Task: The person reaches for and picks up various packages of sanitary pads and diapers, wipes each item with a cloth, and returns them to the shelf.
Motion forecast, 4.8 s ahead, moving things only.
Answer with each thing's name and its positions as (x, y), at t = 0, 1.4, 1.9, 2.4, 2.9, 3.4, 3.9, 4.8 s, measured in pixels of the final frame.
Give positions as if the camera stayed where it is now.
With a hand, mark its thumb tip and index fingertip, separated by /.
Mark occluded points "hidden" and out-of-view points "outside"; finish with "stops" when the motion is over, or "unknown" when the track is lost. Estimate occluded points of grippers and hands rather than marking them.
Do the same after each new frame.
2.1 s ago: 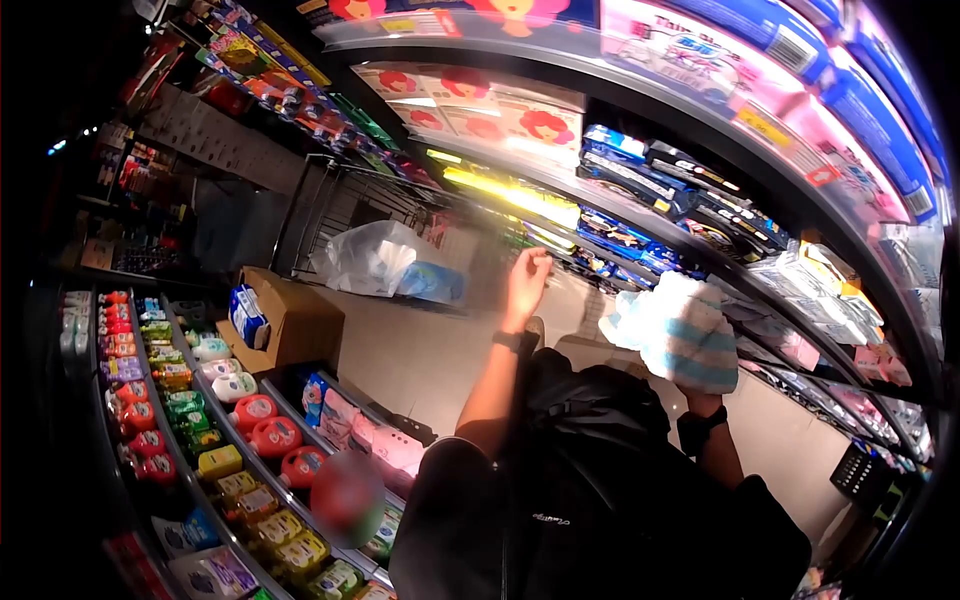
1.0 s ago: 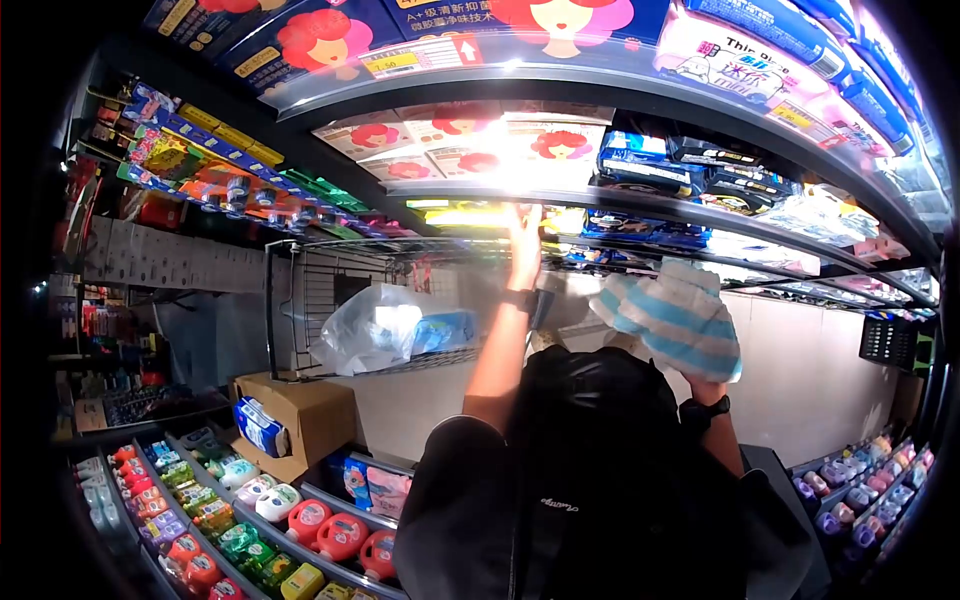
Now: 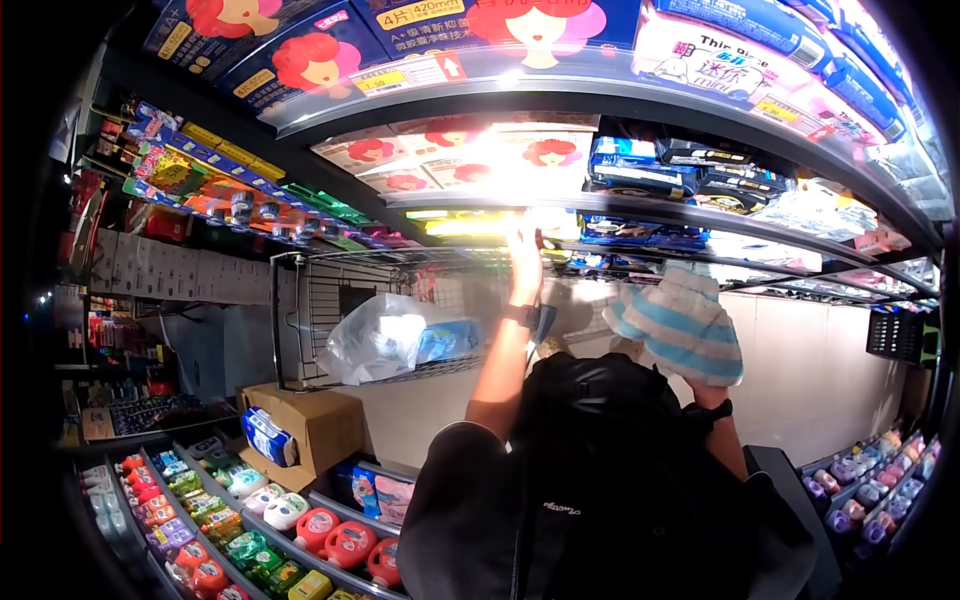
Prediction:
blue and white striped cloth: (679, 325) (574, 304) (639, 290) (682, 299) (691, 314) (666, 318) (639, 322) (627, 293)
yellow and white pad pack: (552, 225) (547, 298) (588, 304) (560, 268) (539, 225) (548, 226) (546, 228) (557, 227)
left hand: (528, 221)/(519, 208) (532, 338)/(519, 299) (612, 345)/(603, 318) (559, 291)/(545, 274) (548, 240)/(528, 212) (543, 217)/(524, 198) (550, 223)/(525, 202) (497, 284)/(467, 259)
right hand: (668, 358)/(686, 324) (569, 314)/(588, 266) (623, 303)/(627, 266) (684, 337)/(680, 313) (691, 353)/(694, 326) (667, 358)/(672, 331) (639, 359)/(649, 331) (651, 333)/(651, 303)

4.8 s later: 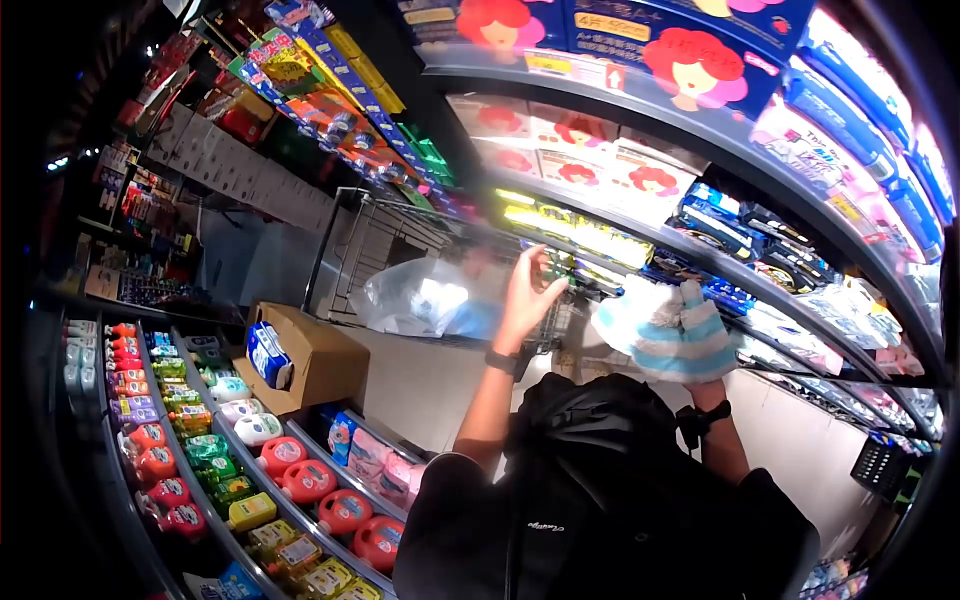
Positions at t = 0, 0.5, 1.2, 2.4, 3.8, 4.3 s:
blue and white striped cloth: (669, 330) (715, 359) (726, 371) (721, 371) (711, 373) (702, 356)
pale pink pad box with red-haired woman: (650, 178) (650, 178) (658, 180) (644, 177) (617, 209) (612, 258)
left hand: (565, 279)/(546, 247) (676, 215)/(608, 155) (711, 175)/(629, 120) (704, 213)/(682, 199) (652, 276)/(635, 241) (649, 314)/(638, 275)
right hand: (678, 373)/(687, 346) (708, 394)/(722, 369) (713, 402)/(730, 381) (704, 404)/(722, 379) (692, 402)/(717, 378) (682, 386)/(699, 361)

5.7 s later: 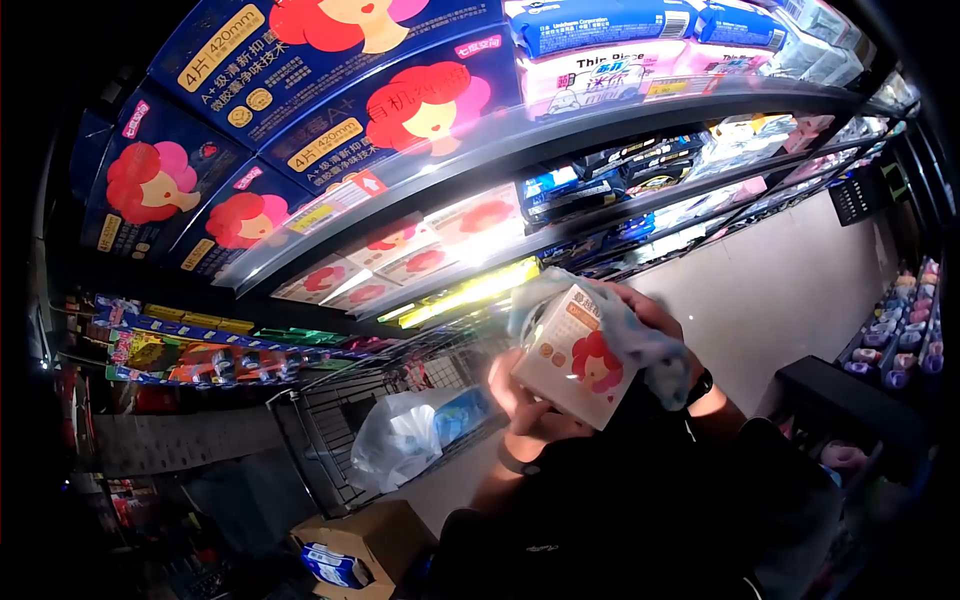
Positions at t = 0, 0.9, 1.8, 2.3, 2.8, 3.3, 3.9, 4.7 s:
blue and white striped cloth: (642, 333) (668, 276) (670, 286) (670, 282) (669, 280) (669, 279) (675, 285) (690, 272)
pale pink pad box with red-haired woman: (579, 358) (493, 234) (498, 221) (516, 216) (561, 212) (524, 214) (474, 219) (484, 223)
left hand: (592, 408)/(543, 382) (558, 247)/(491, 275) (564, 216)/(498, 234) (580, 219)/(523, 214) (591, 256)/(559, 240) (581, 228)/(520, 228) (527, 178)/(413, 211) (544, 208)/(486, 229)
right hand: (635, 310)/(593, 289) (668, 320)/(673, 286) (671, 327)/(679, 290) (672, 321)/(680, 289) (673, 323)/(681, 284) (670, 322)/(680, 281) (673, 324)/(680, 289) (693, 311)/(693, 279)

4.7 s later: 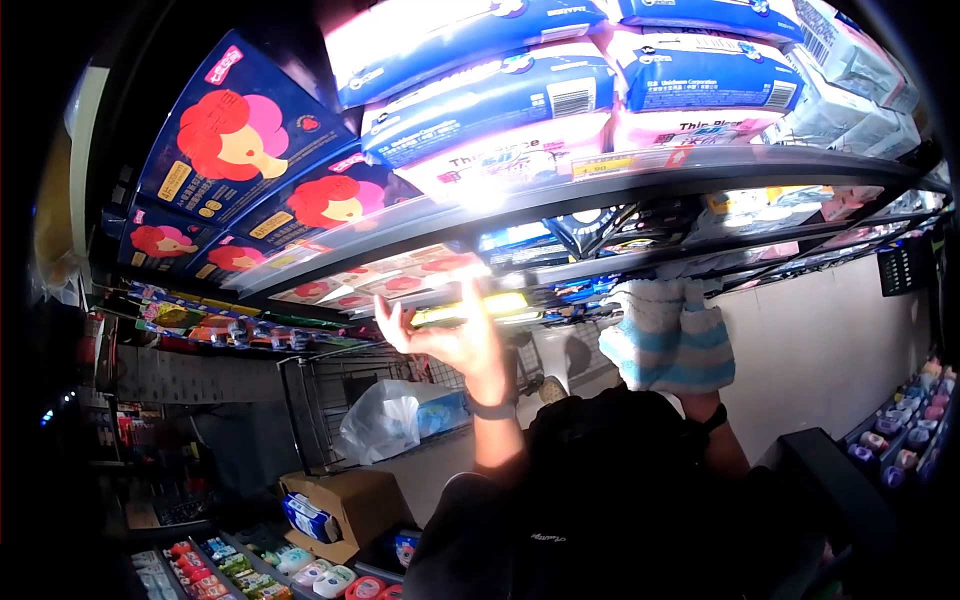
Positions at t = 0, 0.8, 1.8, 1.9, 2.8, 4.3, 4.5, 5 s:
blue and white striped cloth: (670, 339) (722, 308) (658, 326) (649, 340) (613, 400) (736, 331) hidden hidden
blue and black pad pack: (518, 238) (581, 241) (573, 360) (569, 360) (528, 410) (546, 230) (552, 232) (608, 221)
left hand: (474, 274)/(401, 296) (607, 262)/(598, 245) (585, 393)/(558, 364) (583, 395)/(556, 367) (531, 446)/(508, 405) (515, 247)/(523, 240) (510, 238)/(508, 235) (678, 243)/(660, 230)
right hand: (662, 380)/(672, 347) (721, 332)/(722, 309) (633, 311)/(624, 290) (622, 328)/(616, 298) (594, 375)/(577, 365) (727, 370)/(736, 342) unknown

